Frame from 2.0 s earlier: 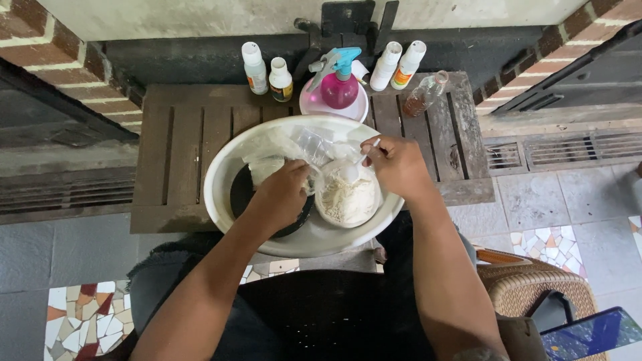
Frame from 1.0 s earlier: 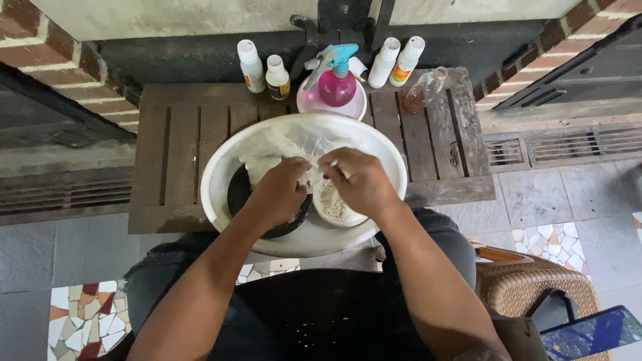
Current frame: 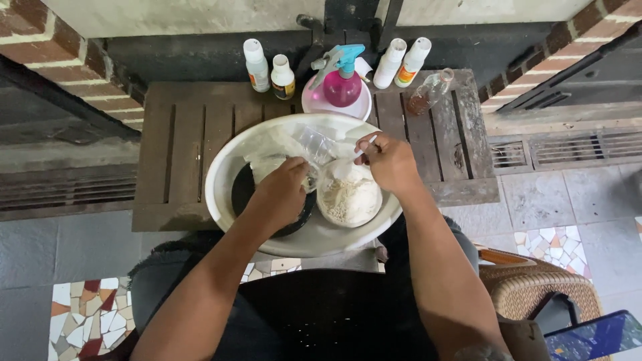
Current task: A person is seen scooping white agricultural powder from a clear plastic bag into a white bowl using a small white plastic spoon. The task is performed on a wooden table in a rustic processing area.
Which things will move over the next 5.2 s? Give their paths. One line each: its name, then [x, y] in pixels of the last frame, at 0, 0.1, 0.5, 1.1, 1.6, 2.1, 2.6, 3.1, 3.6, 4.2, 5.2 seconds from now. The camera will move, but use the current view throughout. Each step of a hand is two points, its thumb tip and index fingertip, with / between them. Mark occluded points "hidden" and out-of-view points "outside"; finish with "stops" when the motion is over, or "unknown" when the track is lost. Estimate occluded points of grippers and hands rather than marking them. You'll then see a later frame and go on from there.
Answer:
small white plastic spoon: [356, 154] [357, 154] [356, 156] [356, 157] [362, 153] [372, 153] [371, 153] [373, 152] [370, 153] [340, 159] [362, 155]
right hand: [361, 144]/[357, 152] [359, 142]/[360, 155] [361, 143]/[360, 155] [357, 146]/[355, 156] [366, 140]/[361, 149] [391, 131]/[381, 135] [390, 132]/[379, 135] [393, 129]/[381, 137] [391, 130]/[378, 138] [351, 155]/[341, 154] [369, 143]/[362, 149]

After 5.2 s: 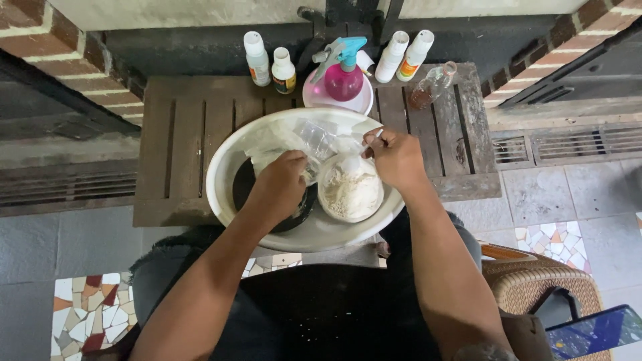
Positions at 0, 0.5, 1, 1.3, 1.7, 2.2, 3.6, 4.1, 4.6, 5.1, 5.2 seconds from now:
small white plastic spoon: [363, 149] [369, 145] [365, 146] [365, 149] [375, 147] [345, 154] [354, 152] [364, 146] [320, 166] [361, 149] [365, 149]
right hand: [371, 138]/[363, 143] [377, 131]/[371, 138] [372, 135]/[365, 141] [373, 135]/[368, 139] [391, 127]/[383, 134] [360, 135]/[350, 141] [359, 139]/[351, 144] [380, 126]/[369, 132] [332, 159]/[327, 169] [367, 138]/[363, 144] [372, 137]/[367, 142]

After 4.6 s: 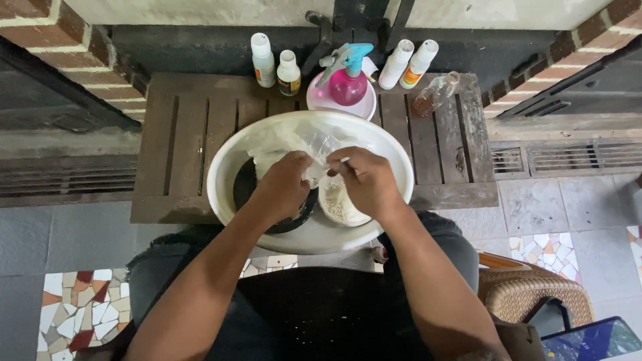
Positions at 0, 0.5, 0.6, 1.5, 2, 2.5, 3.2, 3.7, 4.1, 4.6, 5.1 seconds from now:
small white plastic spoon: [324, 168] [364, 154] [367, 153] [376, 152] [347, 157] [364, 151] [358, 153] [360, 158] [366, 153] stops
right hand: [336, 162]/[331, 172] [370, 143]/[365, 148] [375, 142]/[370, 147] [393, 134]/[382, 137] [359, 143]/[351, 149] [380, 137]/[370, 141] [368, 142]/[358, 146] [365, 144]/[359, 152] [373, 140]/[366, 146] stops

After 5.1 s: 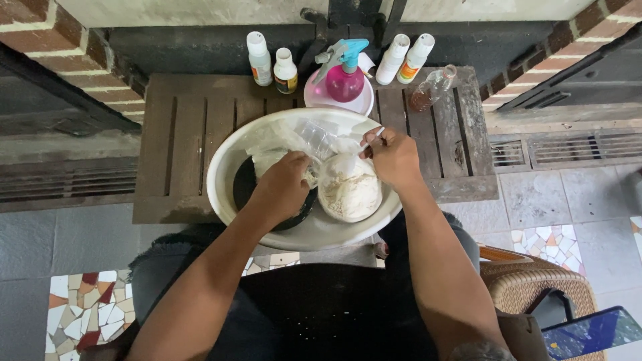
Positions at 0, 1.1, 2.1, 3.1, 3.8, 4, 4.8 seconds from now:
small white plastic spoon: [363, 148] [368, 149] [354, 150] [353, 154] [349, 154] [328, 165] [362, 148]
right hand: [368, 137]/[362, 144] [375, 133]/[368, 139] [369, 137]/[357, 142] [357, 142]/[351, 148] [367, 139]/[357, 142] [334, 159]/[331, 161] [369, 136]/[360, 143]

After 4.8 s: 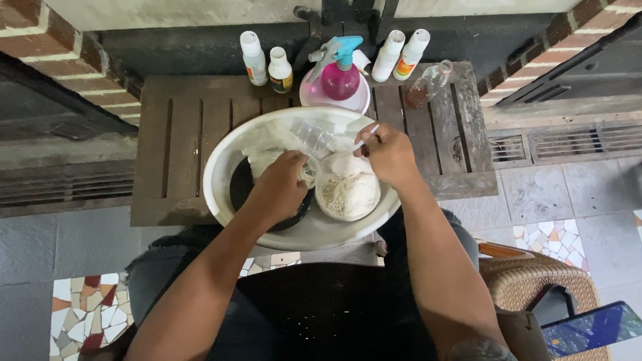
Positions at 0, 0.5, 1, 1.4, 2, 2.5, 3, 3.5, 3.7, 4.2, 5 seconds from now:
small white plastic spoon: [358, 146] [356, 150] [351, 151] [362, 149] [320, 166] [350, 148] [344, 154] [341, 158] [339, 160] [345, 155] [348, 153]
right hand: [364, 134]/[356, 141] [356, 137]/[357, 148] [351, 141]/[347, 148] [374, 131]/[365, 136] [331, 160]/[322, 162] [352, 138]/[348, 144] [347, 144]/[341, 150] [341, 149]/[337, 158] [339, 151]/[337, 160] [345, 145]/[342, 153] [348, 143]/[344, 150]

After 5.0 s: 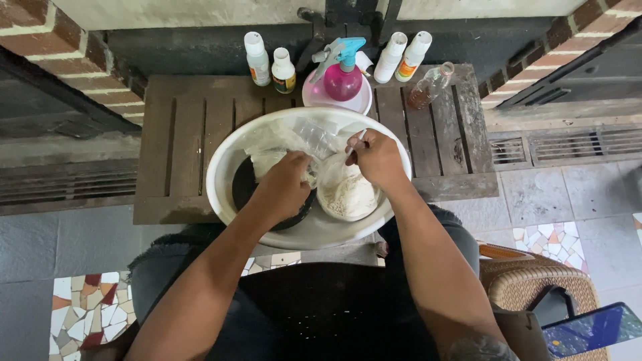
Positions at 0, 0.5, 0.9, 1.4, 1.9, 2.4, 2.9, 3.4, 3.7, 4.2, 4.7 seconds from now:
small white plastic spoon: [350, 152] [365, 151] [339, 154] [362, 147] [360, 157] [366, 150] [365, 149] [360, 148] [355, 152] [361, 149] [344, 152]
right hand: [351, 143]/[347, 150] [379, 130]/[370, 135] [352, 139]/[347, 143] [367, 143]/[365, 151] [365, 145]/[364, 151] [372, 139]/[370, 146] [369, 134]/[368, 147] [365, 137]/[361, 143] [359, 142]/[354, 147] [377, 131]/[367, 136] [359, 138]/[349, 140]

